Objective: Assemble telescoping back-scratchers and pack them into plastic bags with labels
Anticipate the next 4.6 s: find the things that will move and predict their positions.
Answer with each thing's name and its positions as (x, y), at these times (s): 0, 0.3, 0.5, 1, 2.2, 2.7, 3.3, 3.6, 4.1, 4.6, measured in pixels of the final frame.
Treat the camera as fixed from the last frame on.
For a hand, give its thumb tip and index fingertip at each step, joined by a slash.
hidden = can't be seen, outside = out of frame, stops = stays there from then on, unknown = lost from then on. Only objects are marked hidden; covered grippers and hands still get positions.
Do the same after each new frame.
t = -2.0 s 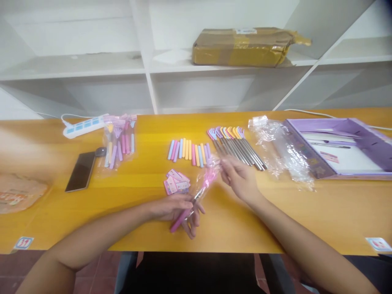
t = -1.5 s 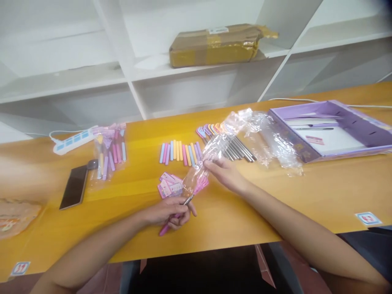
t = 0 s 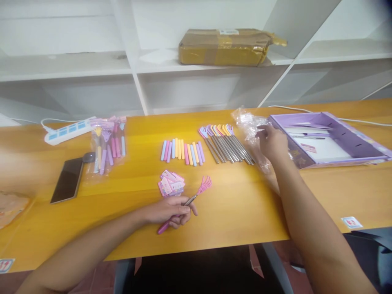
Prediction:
pink-claw metal back-scratcher: (195, 197) (195, 197) (196, 196) (194, 193) (222, 185) (222, 188) (214, 200) (215, 202) (243, 162) (234, 136)
pink handle grip: (168, 224) (168, 223) (169, 223) (172, 218) (189, 204) (191, 207) (178, 197) (177, 193) (140, 148) (162, 145)
left hand: (193, 211)/(194, 215) (193, 211)/(194, 215) (192, 211)/(194, 215) (190, 203)/(195, 211) (195, 203)/(177, 212) (199, 209)/(183, 218) (183, 192)/(176, 199) (183, 187)/(174, 194) (147, 152)/(142, 143) (161, 160)/(164, 151)
right hand: (260, 133)/(257, 128) (265, 134)/(266, 125) (250, 135)/(249, 127) (240, 142)/(235, 145) (199, 190)/(216, 200) (200, 193)/(219, 199) (192, 191)/(207, 207) (195, 191)/(210, 205) (226, 153)/(230, 168) (230, 136)/(233, 138)

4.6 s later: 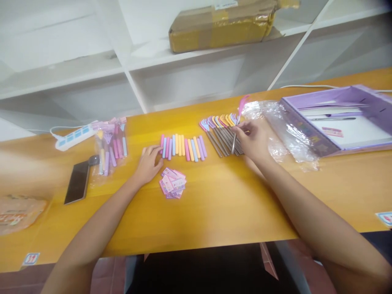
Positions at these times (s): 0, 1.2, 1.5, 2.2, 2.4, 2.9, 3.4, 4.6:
pink-claw metal back-scratcher: (237, 127) (217, 134) stops
pink-claw metal back-scratcher: hidden hidden hidden (121, 136) (122, 136) (126, 141) (182, 189) (182, 200)
pink handle grip: hidden hidden hidden (126, 153) (126, 151) (126, 159) (157, 218) (157, 225)
clear plastic bag: hidden hidden hidden (123, 145) (124, 145) (126, 148) (178, 196) (175, 208)
pink paper label: hidden hidden hidden hidden hidden (130, 125) (211, 158) (201, 174)
left hand: (161, 158)/(164, 149) (129, 150)/(123, 141) (129, 152)/(124, 147) (132, 149)/(125, 147) (129, 149)/(120, 141) (129, 152)/(122, 143) (179, 210)/(189, 196) (191, 207)/(202, 188)
right hand: (232, 127)/(236, 129) (214, 149)/(211, 152) (214, 149)/(213, 152) (214, 152)/(213, 156) (214, 152)/(212, 156) (215, 152)/(212, 155) (201, 163)/(201, 157) (209, 166)/(202, 169)

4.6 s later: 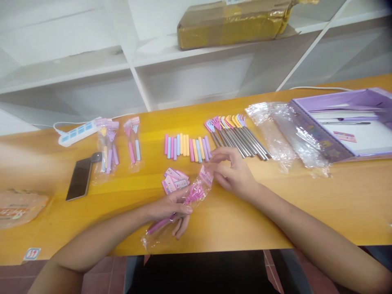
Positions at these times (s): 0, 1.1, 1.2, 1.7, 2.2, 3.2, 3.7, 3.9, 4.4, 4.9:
pink-claw metal back-scratcher: (186, 202) (188, 234) (186, 231) (187, 208) (217, 185) (211, 186) (212, 188) (212, 189) (207, 179) (230, 231)
pink handle grip: (159, 225) (151, 226) (149, 225) (158, 225) (196, 201) (195, 200) (195, 202) (196, 202) (192, 194) (202, 215)
clear plastic bag: (178, 209) (187, 236) (184, 232) (178, 211) (220, 178) (288, 122) (290, 116) (279, 132) (269, 137) (269, 137)
pink paper label: (206, 176) (214, 167) (192, 178) (178, 182) (178, 182) (178, 182) (178, 182) (178, 182) hidden hidden
left hand: (195, 209)/(206, 189) (188, 253)/(209, 251) (191, 249)/(204, 259) (194, 215)/(195, 222) (190, 220)/(201, 224) (197, 212)/(187, 214) (197, 215)/(186, 214) (196, 211)/(186, 215) (195, 200)/(191, 211) (197, 210)/(201, 205)
right hand: (215, 168)/(207, 170) (211, 162)/(214, 168) (195, 170)/(197, 175) (205, 209)/(206, 212) (244, 145)/(240, 163) (274, 118)/(276, 124) (289, 96)/(300, 102) (264, 126)/(275, 125) (231, 183)/(232, 181) (205, 219)/(217, 240)

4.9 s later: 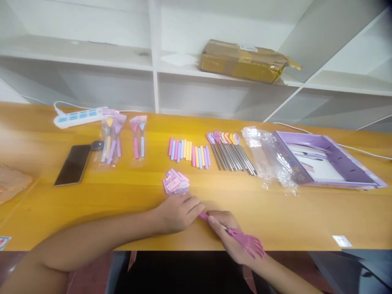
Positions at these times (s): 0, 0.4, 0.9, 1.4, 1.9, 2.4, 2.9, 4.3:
pink-claw metal back-scratcher: (227, 229) (208, 247) (216, 249) (209, 243) (207, 243) (247, 269) (229, 150) (219, 148)
pink handle grip: (201, 215) (191, 222) (194, 223) (191, 219) (189, 218) (155, 152) hidden (166, 151)
left hand: (196, 210)/(200, 206) (193, 203)/(200, 195) (194, 202)/(187, 211) (196, 202)/(190, 208) (192, 204)/(184, 208) (156, 154)/(157, 155) (164, 161)/(161, 141) (134, 145)/(126, 134)
right hand: (206, 217)/(212, 238) (195, 230)/(200, 243) (203, 233)/(210, 249) (193, 225)/(202, 240) (194, 226)/(202, 242) (241, 262)/(253, 279) (227, 153)/(235, 160) (214, 164)/(210, 162)

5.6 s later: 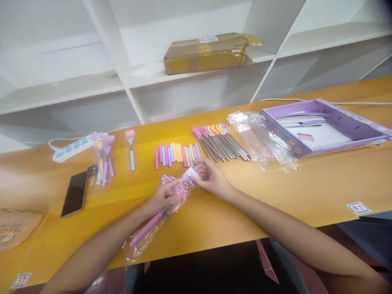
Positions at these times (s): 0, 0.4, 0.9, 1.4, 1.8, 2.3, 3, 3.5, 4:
pink-claw metal back-scratcher: (171, 204) (171, 203) (171, 204) (173, 212) (177, 232) (175, 209) (195, 185) (195, 195) (193, 191)
pink handle grip: (145, 231) (145, 228) (145, 227) (150, 233) (148, 241) (156, 233) (181, 206) (178, 209) hidden
clear plastic bag: (160, 216) (161, 214) (161, 214) (165, 221) (177, 234) (175, 216) (202, 177) (226, 166) (230, 138)
pink paper label: (192, 176) (191, 177) (191, 177) (199, 174) (180, 184) (174, 186) stops
left hand: (182, 197)/(185, 179) (182, 200)/(186, 178) (182, 200)/(186, 179) (186, 211)/(193, 188) (195, 245)/(203, 229) (189, 198)/(192, 197) (189, 204)/(187, 211) (190, 203)/(190, 211) (190, 199)/(193, 206)
right hand: (189, 179)/(192, 164) (199, 172)/(195, 169) (199, 173)/(196, 171) (202, 166)/(202, 172) (182, 179)/(183, 181) (193, 204)/(203, 213) (221, 153)/(224, 169) (247, 141)/(241, 157) (218, 150)/(218, 154)

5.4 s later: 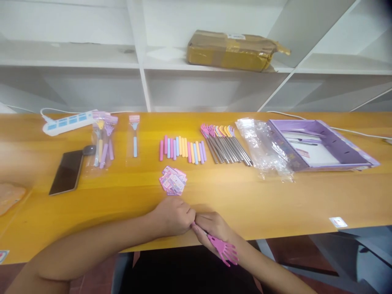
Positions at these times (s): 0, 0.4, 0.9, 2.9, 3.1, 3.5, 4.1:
pink-claw metal back-scratcher: (207, 234) (209, 231) (258, 234) (214, 141) stops
pink handle grip: (192, 224) (193, 217) (151, 156) (160, 145) stops
bagged blue back-scratcher: (135, 140) (135, 140) (135, 140) (168, 161) (191, 186) (193, 188) (193, 188)
pink paper label: (134, 118) (134, 118) (134, 118) (186, 132) (217, 161) (217, 162) (224, 164)
left hand: (190, 215)/(185, 219) (195, 208)/(185, 213) (155, 156)/(153, 161) (163, 173)/(169, 159) (179, 208)/(191, 183) (188, 208)/(194, 184) (185, 208)/(195, 185)
right hand: (193, 221)/(201, 233) (198, 219)/(207, 235) (247, 224)/(249, 239) (222, 159)/(226, 145) (218, 161)/(222, 146) (223, 157)/(224, 148) (231, 155)/(229, 161)

